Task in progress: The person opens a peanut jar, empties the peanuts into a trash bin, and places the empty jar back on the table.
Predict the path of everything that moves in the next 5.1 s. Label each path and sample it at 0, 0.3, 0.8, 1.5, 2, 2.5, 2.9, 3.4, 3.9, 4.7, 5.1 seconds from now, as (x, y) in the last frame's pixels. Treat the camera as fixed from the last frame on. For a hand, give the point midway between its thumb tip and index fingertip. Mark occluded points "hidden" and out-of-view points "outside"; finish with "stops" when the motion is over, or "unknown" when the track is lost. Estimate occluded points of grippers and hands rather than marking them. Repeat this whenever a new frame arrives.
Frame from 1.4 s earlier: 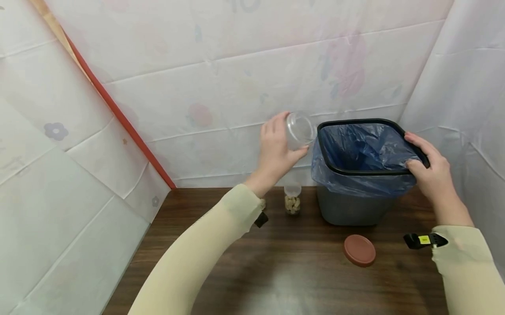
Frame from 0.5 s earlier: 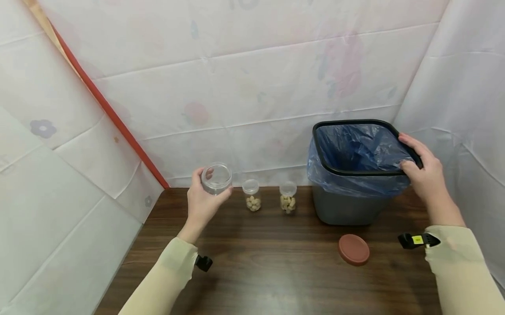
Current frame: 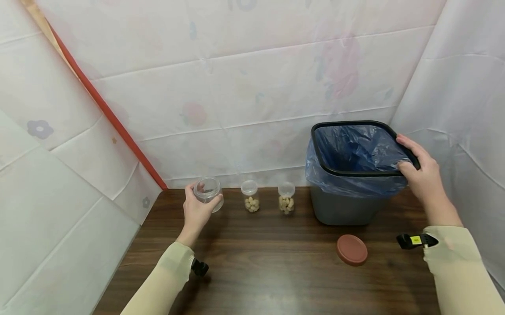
left hand: (202, 190) (203, 192) (204, 195) (204, 196) (204, 197) (202, 192) (214, 181) (236, 188) (243, 192) (247, 195) (247, 197)

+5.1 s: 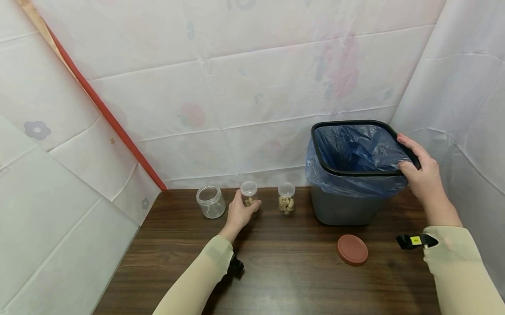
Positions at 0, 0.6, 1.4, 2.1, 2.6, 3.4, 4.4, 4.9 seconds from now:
small clear lidded peanut jar: (250, 196) (245, 196) (248, 209) (256, 224) (266, 240) (268, 248) (269, 253) (269, 254)
left hand: (247, 197) (242, 198) (246, 213) (252, 228) (257, 243) (259, 252) (261, 257) (260, 258)
right hand: (397, 147) (397, 147) (398, 147) (366, 183) (294, 227) (276, 242) (273, 248) (273, 248)

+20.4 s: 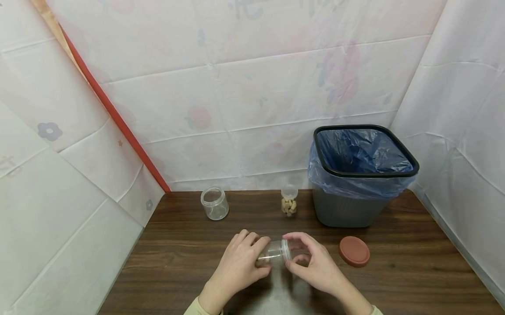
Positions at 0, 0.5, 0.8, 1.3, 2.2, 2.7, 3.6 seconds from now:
right hand: (278, 253) (277, 252) (278, 247) (284, 237) (280, 244) (279, 246) (278, 250)

